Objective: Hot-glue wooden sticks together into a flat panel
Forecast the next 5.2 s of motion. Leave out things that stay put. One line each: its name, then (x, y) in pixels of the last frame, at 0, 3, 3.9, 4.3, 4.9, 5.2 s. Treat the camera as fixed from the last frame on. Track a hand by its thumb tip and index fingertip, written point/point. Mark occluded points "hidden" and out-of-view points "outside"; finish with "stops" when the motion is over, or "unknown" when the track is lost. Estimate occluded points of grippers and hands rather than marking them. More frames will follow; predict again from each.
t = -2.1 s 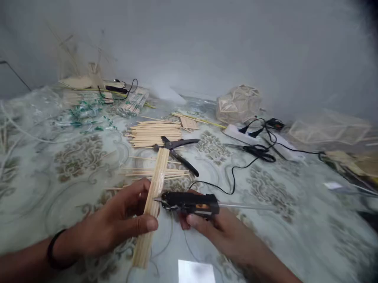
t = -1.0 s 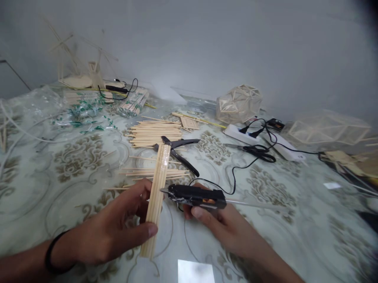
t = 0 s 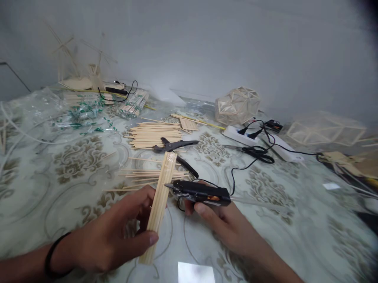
flat panel of wooden sticks: (160, 203) (162, 215) (159, 212) (156, 203) (151, 195) (151, 192)
black hot glue gun: (201, 193) (205, 186) (197, 193) (192, 198) (188, 205) (186, 210)
left hand: (157, 234)/(163, 215) (161, 256)/(168, 233) (162, 247)/(172, 215) (159, 244)/(173, 198) (149, 195)/(157, 203) (151, 192)/(148, 212)
right hand: (195, 201)/(190, 212) (197, 193)/(189, 206) (191, 201)/(189, 219) (186, 206)/(186, 220) (182, 216)/(185, 227) (180, 221)/(186, 231)

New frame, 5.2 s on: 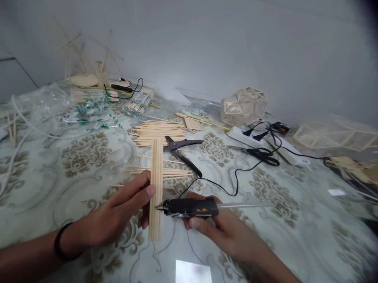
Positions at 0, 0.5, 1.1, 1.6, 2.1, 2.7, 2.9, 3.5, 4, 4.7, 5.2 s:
flat panel of wooden sticks: (157, 189) (158, 198) (159, 204) (159, 200) (158, 200) (157, 195) stops
black hot glue gun: (190, 208) (193, 206) (197, 197) (196, 200) (196, 202) (194, 204) (194, 204) (193, 208) (193, 208) (194, 207) (195, 205)
left hand: (158, 188)/(153, 208) (160, 191)/(150, 209) (159, 197)/(154, 214) (159, 197)/(154, 214) (157, 193)/(154, 209) (157, 190)/(147, 209) (155, 189)/(146, 209) (158, 187)/(148, 202) (159, 187)/(148, 202) (159, 188)/(150, 202) (159, 190)/(148, 204)
right hand: (185, 218)/(190, 228) (192, 215)/(190, 223) (192, 206)/(190, 215) (192, 210)/(193, 220) (190, 210)/(188, 218) (188, 212)/(188, 217) (186, 213)/(186, 217) (183, 213)/(183, 216) (183, 214)/(185, 217) (185, 214)/(190, 217) (185, 213)/(187, 212)

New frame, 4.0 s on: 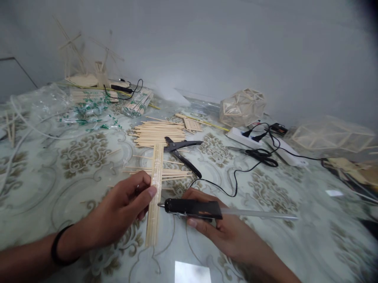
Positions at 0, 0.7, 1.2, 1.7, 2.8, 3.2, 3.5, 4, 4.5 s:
flat panel of wooden sticks: (155, 192) (156, 192) (157, 194) (157, 193) (158, 210) (158, 207) stops
left hand: (159, 188)/(148, 202) (159, 188)/(149, 202) (159, 190)/(147, 205) (157, 189)/(148, 205) (160, 199)/(157, 203) (158, 197)/(155, 201) (158, 195)/(155, 200) (157, 192)/(154, 199) (158, 191)/(157, 196)
right hand: (183, 215)/(184, 217) (184, 215)/(189, 217) (185, 214)/(187, 213) (186, 212)/(187, 211) (189, 218)/(184, 221) (186, 220)/(185, 225) (185, 221)/(188, 227) (183, 223)/(185, 228) (185, 227)/(186, 230)

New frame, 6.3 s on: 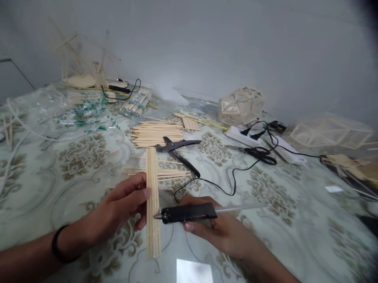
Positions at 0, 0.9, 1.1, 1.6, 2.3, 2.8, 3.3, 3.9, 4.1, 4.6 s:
black hot glue gun: (188, 213) (189, 204) (189, 205) (192, 207) (192, 208) (191, 209) (191, 211) (191, 214) (191, 214) (189, 218)
left hand: (154, 189)/(156, 201) (155, 195)/(153, 208) (156, 196)/(152, 208) (157, 194)/(149, 206) (155, 192)/(147, 204) (154, 191)/(147, 203) (153, 189)/(145, 201) stops
right hand: (177, 226)/(180, 222) (180, 213)/(182, 217) (180, 217)/(182, 220) (181, 216)/(182, 221) (180, 217)/(183, 223) (179, 220)/(181, 221) (179, 222)/(178, 221) (178, 226)/(181, 227) (178, 226)/(182, 228) (177, 231)/(180, 230)

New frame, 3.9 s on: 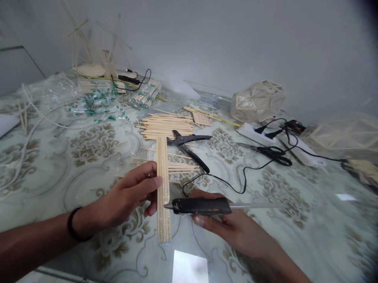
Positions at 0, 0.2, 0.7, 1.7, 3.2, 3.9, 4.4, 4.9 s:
flat panel of wooden sticks: (163, 187) (163, 186) (162, 184) (161, 183) (161, 183) (160, 182) stops
black hot glue gun: (201, 207) (201, 207) (199, 211) (201, 214) (198, 214) (198, 218) stops
right hand: (188, 217)/(189, 219) (188, 217)/(190, 220) (187, 222)/(188, 221) (189, 227)/(189, 223) (185, 227)/(188, 224) (188, 231)/(190, 227) stops

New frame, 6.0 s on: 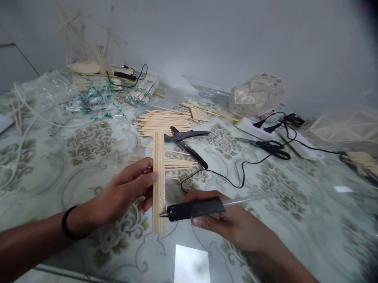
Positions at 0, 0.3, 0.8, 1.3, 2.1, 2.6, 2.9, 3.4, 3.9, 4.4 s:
flat panel of wooden sticks: (159, 182) (162, 186) stops
black hot glue gun: (196, 208) (198, 203) (210, 179) (210, 173) (200, 186) (195, 187) (194, 189) (194, 191) (193, 196) (194, 190)
left hand: (160, 174)/(153, 187) (162, 180)/(156, 195) (165, 182)/(159, 196) (172, 188)/(166, 198) (172, 193)/(177, 175) (170, 192)/(172, 182) (171, 191)/(172, 181) (170, 191)/(172, 182) stops
right hand: (184, 222)/(186, 218) (185, 213)/(184, 210) (197, 187)/(197, 200) (200, 180)/(194, 189) (192, 196)/(197, 203) (188, 194)/(201, 212) (188, 195)/(200, 213) (186, 199)/(199, 213) (186, 203)/(196, 215) (187, 196)/(200, 210)

